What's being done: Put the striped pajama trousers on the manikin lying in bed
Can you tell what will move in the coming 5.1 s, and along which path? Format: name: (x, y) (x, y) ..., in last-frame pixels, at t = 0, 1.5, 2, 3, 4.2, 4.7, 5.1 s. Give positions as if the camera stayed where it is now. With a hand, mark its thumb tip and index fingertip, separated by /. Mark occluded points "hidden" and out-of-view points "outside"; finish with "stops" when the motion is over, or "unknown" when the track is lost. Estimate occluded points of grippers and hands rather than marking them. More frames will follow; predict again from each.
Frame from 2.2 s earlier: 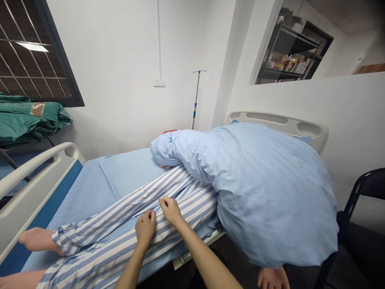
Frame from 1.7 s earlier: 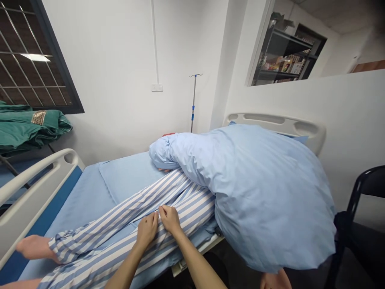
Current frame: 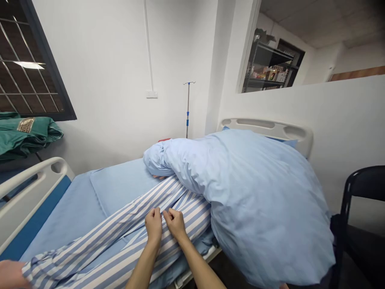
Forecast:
left hand: (158, 209)/(159, 218) (171, 212)/(173, 220) (177, 206)/(180, 214) (179, 208)/(181, 214) (185, 205)/(188, 209) (188, 230)/(190, 235) unknown
right hand: (165, 211)/(170, 221) (175, 202)/(176, 212) (180, 200)/(180, 210) (183, 197)/(185, 208) (188, 190)/(193, 198) (189, 195)/(192, 202) (188, 197)/(190, 203)

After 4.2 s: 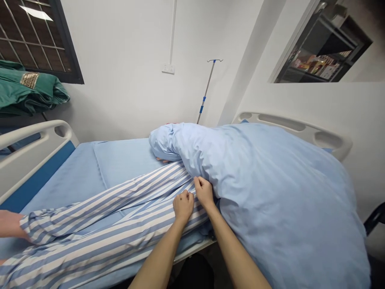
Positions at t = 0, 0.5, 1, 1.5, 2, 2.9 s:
left hand: (188, 194)/(190, 199) (190, 223)/(192, 228) unknown
right hand: (195, 179)/(199, 189) (194, 185)/(196, 192) (192, 186)/(194, 193) (192, 187)/(194, 194) (192, 188)/(194, 195) (174, 187)/(178, 191)

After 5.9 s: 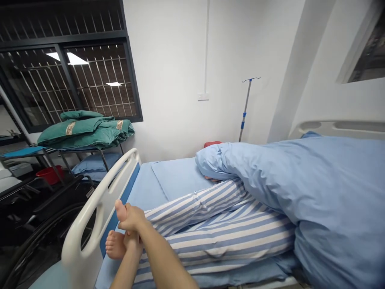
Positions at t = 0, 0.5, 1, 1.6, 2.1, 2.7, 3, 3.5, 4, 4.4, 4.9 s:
manikin leg in striped pajama trousers: (183, 209) (187, 198) (203, 157) (206, 176) (186, 209) (186, 201) (201, 183) (204, 164) (193, 181) (186, 201) (187, 210)
right hand: (118, 227)/(122, 211) (119, 202)/(125, 189) (185, 89)/(180, 96) (147, 132)/(148, 131) (121, 226)/(125, 212) (120, 209)/(126, 196) (136, 154)/(138, 150) (179, 101)/(173, 105) unknown

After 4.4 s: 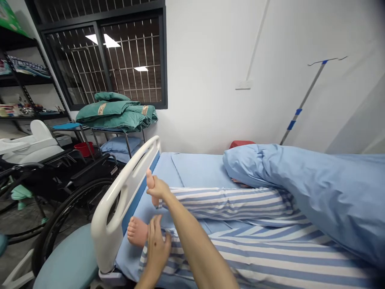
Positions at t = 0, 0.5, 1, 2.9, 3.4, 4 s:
manikin leg in striped pajama trousers: (214, 203) (212, 212) (208, 211) stops
manikin leg in striped pajama trousers: (238, 257) (238, 257) (228, 250) (248, 270) outside outside
left hand: (165, 233)/(164, 215) (146, 250)/(140, 243) (148, 245)/(147, 246) unknown
right hand: (148, 191)/(152, 182) (149, 213)/(150, 202) (152, 248)/(152, 229) (141, 262)/(148, 230) (141, 273)/(147, 233) (271, 177)/(253, 124)

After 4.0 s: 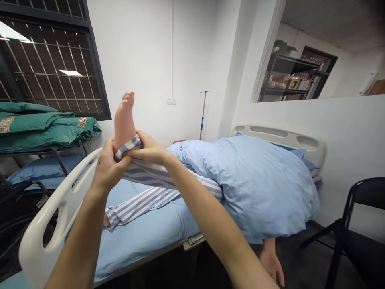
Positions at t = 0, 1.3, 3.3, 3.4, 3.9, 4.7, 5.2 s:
manikin leg in striped pajama trousers: (165, 177) (167, 202) (169, 220) stops
right hand: (126, 152)/(127, 136) (93, 217)/(98, 199) (105, 251)/(105, 228) (115, 243)/(115, 223) (144, 222)/(147, 215) (144, 218)/(147, 214) (144, 218)/(147, 213)

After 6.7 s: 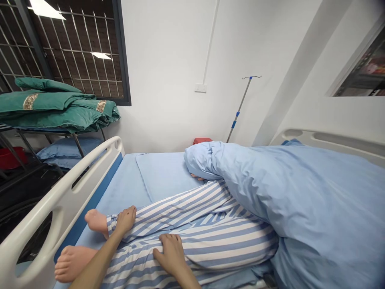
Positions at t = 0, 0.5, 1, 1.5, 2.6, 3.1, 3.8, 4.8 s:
manikin leg in striped pajama trousers: (170, 211) (168, 210) (170, 194) (189, 168) (189, 164) (188, 166) (168, 204) (183, 173)
left hand: (134, 211)/(135, 212) (130, 225)/(134, 213) (129, 212)/(133, 199) (158, 201)/(157, 193) (169, 201)/(166, 194) (166, 203)/(164, 194) (131, 219)/(136, 209) (156, 206)/(155, 197)
right hand: (157, 249)/(158, 241) (179, 226)/(176, 225) (184, 209)/(180, 206) (191, 197)/(195, 180) (188, 198)/(195, 181) (187, 200)/(192, 184) (185, 219)/(182, 213) (185, 199)/(190, 183)

